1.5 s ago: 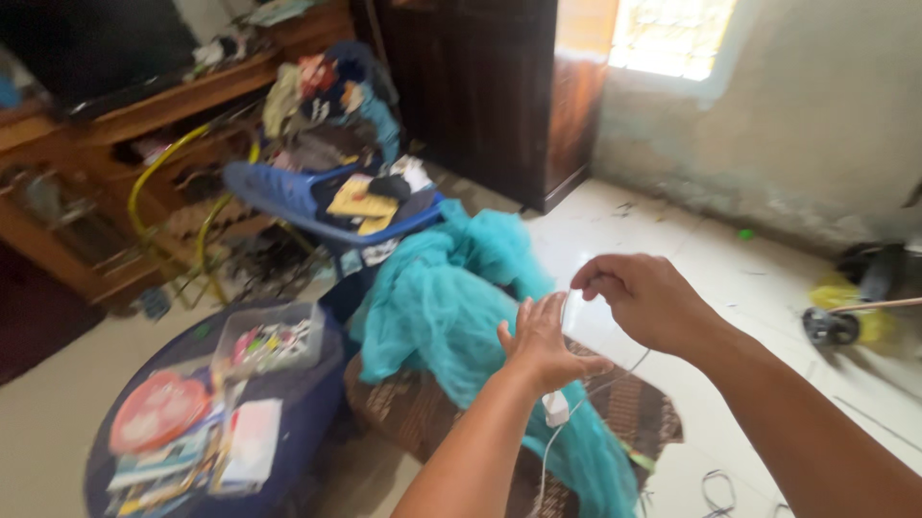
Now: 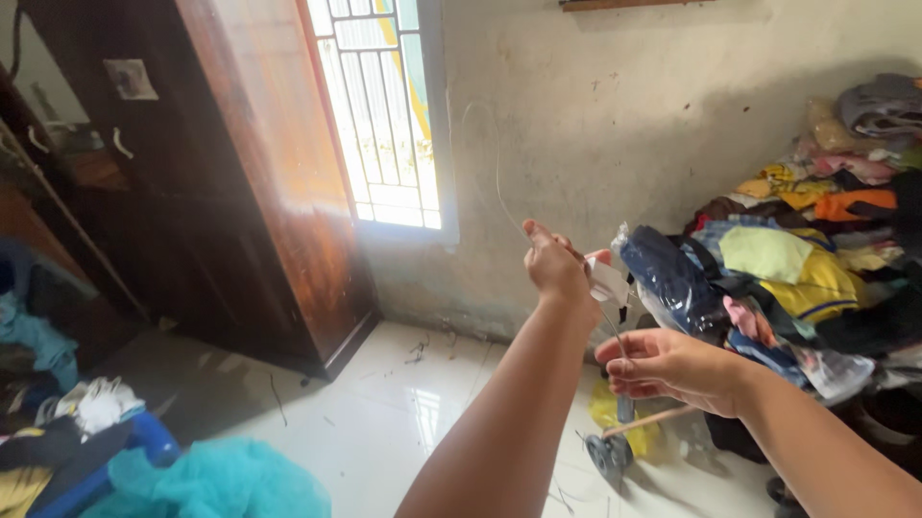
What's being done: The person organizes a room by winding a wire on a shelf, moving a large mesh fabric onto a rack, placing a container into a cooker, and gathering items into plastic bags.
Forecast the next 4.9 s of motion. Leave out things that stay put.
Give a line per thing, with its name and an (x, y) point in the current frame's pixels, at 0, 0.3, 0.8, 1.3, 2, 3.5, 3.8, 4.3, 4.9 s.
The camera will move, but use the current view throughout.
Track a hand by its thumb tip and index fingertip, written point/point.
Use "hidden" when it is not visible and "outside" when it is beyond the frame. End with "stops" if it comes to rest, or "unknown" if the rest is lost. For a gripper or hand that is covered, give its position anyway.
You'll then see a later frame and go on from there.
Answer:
white charger with cable: (606, 283) (616, 245) (623, 146) (655, 31) outside outside outside outside outside
left hand: (525, 227)/(562, 247) (560, 170)/(549, 196) (674, 89)/(656, 128) (630, 55)/(624, 78) outside outside outside (600, 13)/outside (601, 30)/outside
right hand: (611, 363)/(597, 362) (646, 271)/(642, 284) (663, 94)/(681, 77) (662, 79)/(671, 46) outside outside outside (618, 4)/outside (611, 24)/outside

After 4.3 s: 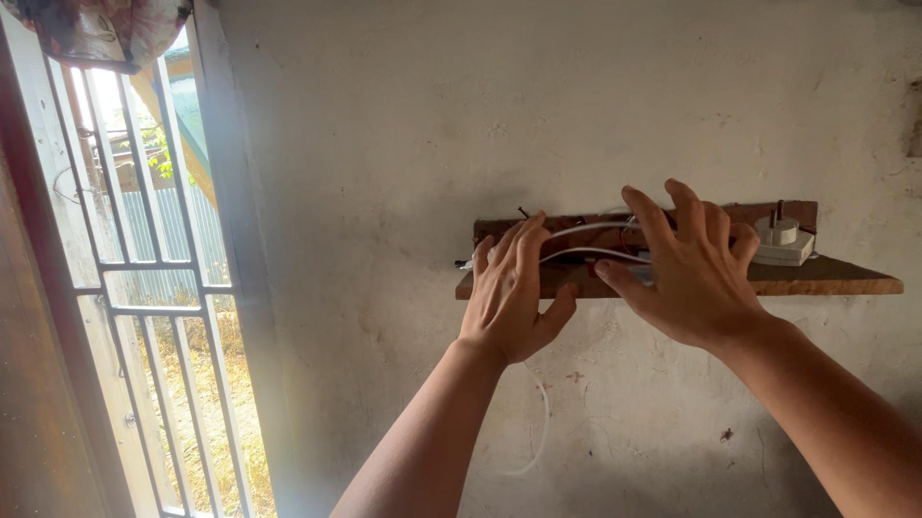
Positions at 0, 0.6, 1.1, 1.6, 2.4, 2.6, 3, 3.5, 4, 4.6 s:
white charger with cable: (573, 252) (507, 270) (507, 270) (507, 270) (507, 270) (507, 270) (507, 270) (507, 270) (507, 270) hidden
left hand: (567, 288)/(547, 227) (572, 317)/(544, 225) (615, 333)/(586, 223) (829, 334)/(816, 208) unknown
right hand: (601, 273)/(628, 195) (593, 311)/(608, 206) (615, 329)/(638, 219) (830, 286)/(871, 183) unknown

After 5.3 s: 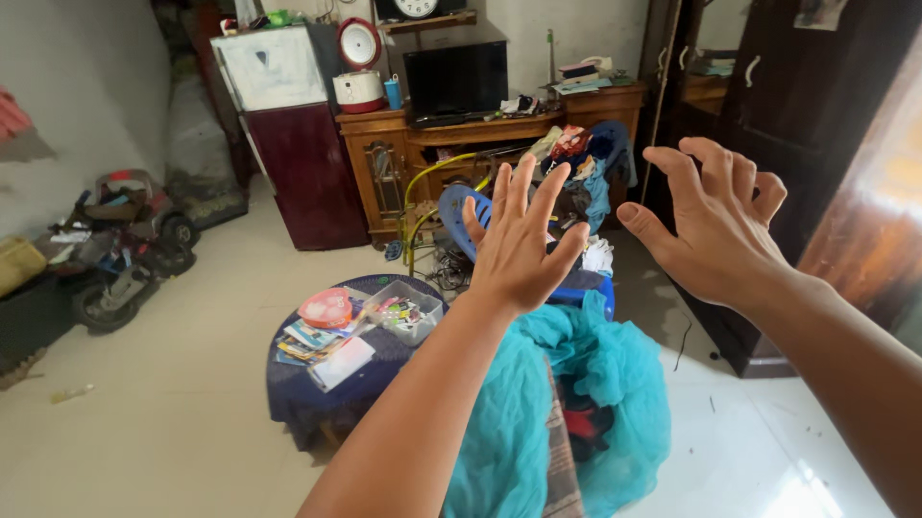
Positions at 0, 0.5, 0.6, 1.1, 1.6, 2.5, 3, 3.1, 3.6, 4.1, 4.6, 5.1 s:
large teal mesh net: (555, 374) (555, 374) (555, 374) (555, 374) (555, 374) (555, 374) (470, 315) (484, 295) (559, 189) (639, 163) (737, 176) (866, 179)
left hand: (582, 231)/(562, 166) (582, 239)/(558, 197) (577, 246)/(552, 207) (531, 264)/(512, 227) (520, 279)/(503, 247) (518, 327)/(512, 296) (525, 340)/(515, 304) (533, 343)/(516, 300) (559, 280)/(513, 226) (547, 189)/(518, 164) (631, 125)/(589, 105) (695, 236)/(636, 177)
right hand: (625, 218)/(654, 155) (613, 228)/(622, 181) (601, 234)/(608, 189) (544, 257)/(548, 210) (526, 281)/(523, 236) (541, 369)/(548, 313) (565, 342)/(572, 320) (559, 329)/(563, 308) (544, 240)/(548, 227) (583, 219)/(608, 116) (591, 182)/(592, 145) (652, 118)/(681, 72)

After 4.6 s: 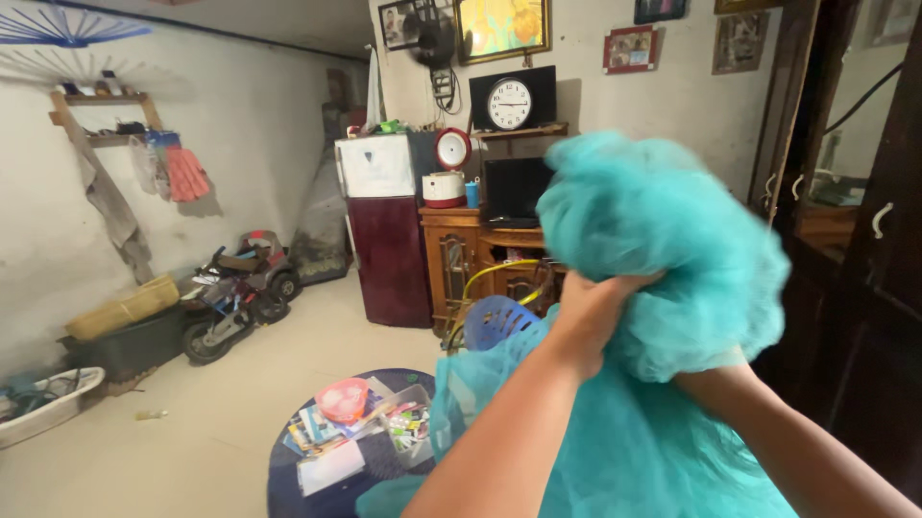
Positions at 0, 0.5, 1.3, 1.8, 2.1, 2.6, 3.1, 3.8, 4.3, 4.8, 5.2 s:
large teal mesh net: (641, 353) (728, 354) (787, 436) outside outside outside outside outside outside hidden hidden
left hand: (656, 258)/(633, 229) (746, 418)/(692, 319) (865, 253)/(781, 197) (637, 384)/(583, 312) outside/(751, 428) (811, 310)/(788, 294) outside outside outside outside unknown
right hand: (644, 314)/(652, 271) (714, 251)/(764, 200) (739, 330)/(841, 195) outside outside outside outside unknown

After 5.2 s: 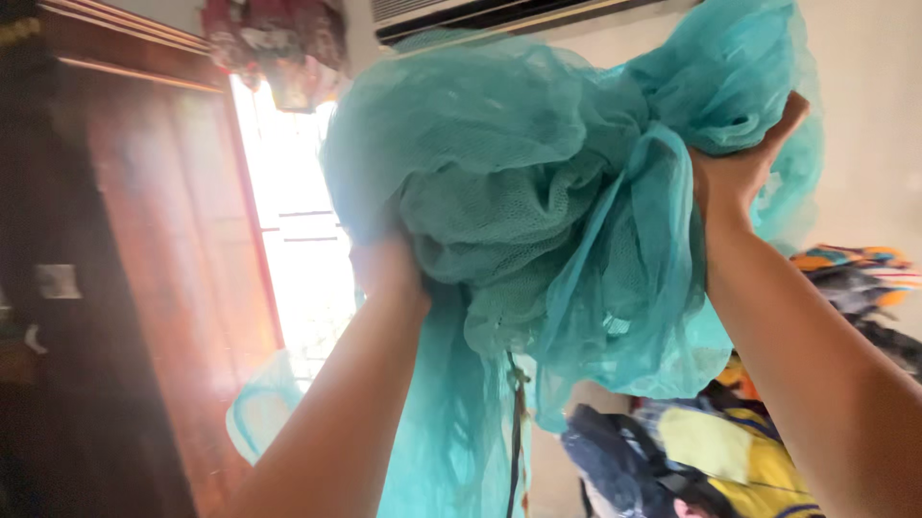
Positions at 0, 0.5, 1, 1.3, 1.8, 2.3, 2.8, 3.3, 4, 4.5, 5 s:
large teal mesh net: (547, 230) (718, 227) outside hidden hidden hidden hidden hidden hidden hidden hidden
left hand: (391, 219)/(394, 227) (562, 172)/(552, 167) outside outside unknown
right hand: (669, 141)/(792, 97) (865, 119)/outside unknown

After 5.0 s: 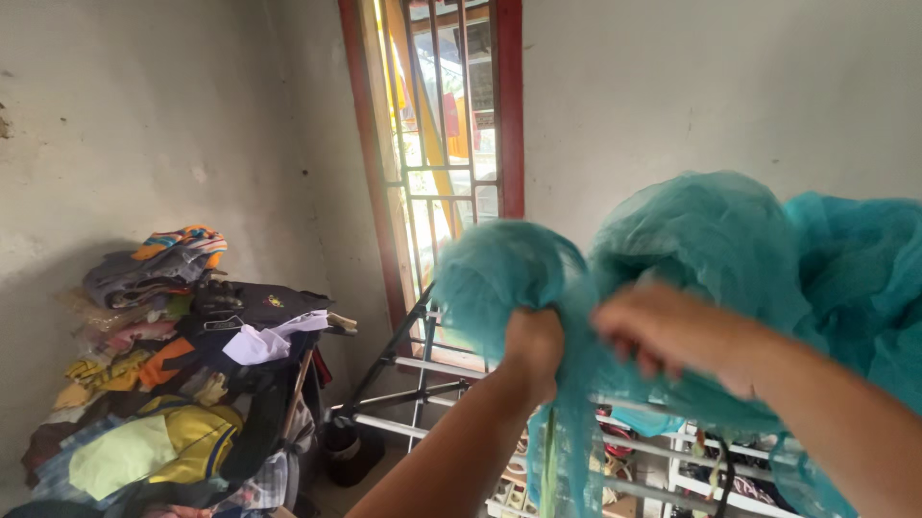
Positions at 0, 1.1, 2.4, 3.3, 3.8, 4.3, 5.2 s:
large teal mesh net: (677, 281) (704, 320) (799, 316) (773, 311) (755, 298) (743, 357) (743, 357)
left hand: (549, 300)/(562, 300) (721, 463)/(708, 476) (584, 165)/(576, 192) (765, 174)/(669, 165) (573, 112)/(550, 133) (795, 86)/(707, 57) unknown
right hand: (594, 316)/(607, 339) (738, 207)/(766, 169) outside outside outside (812, 118)/(853, 107) unknown

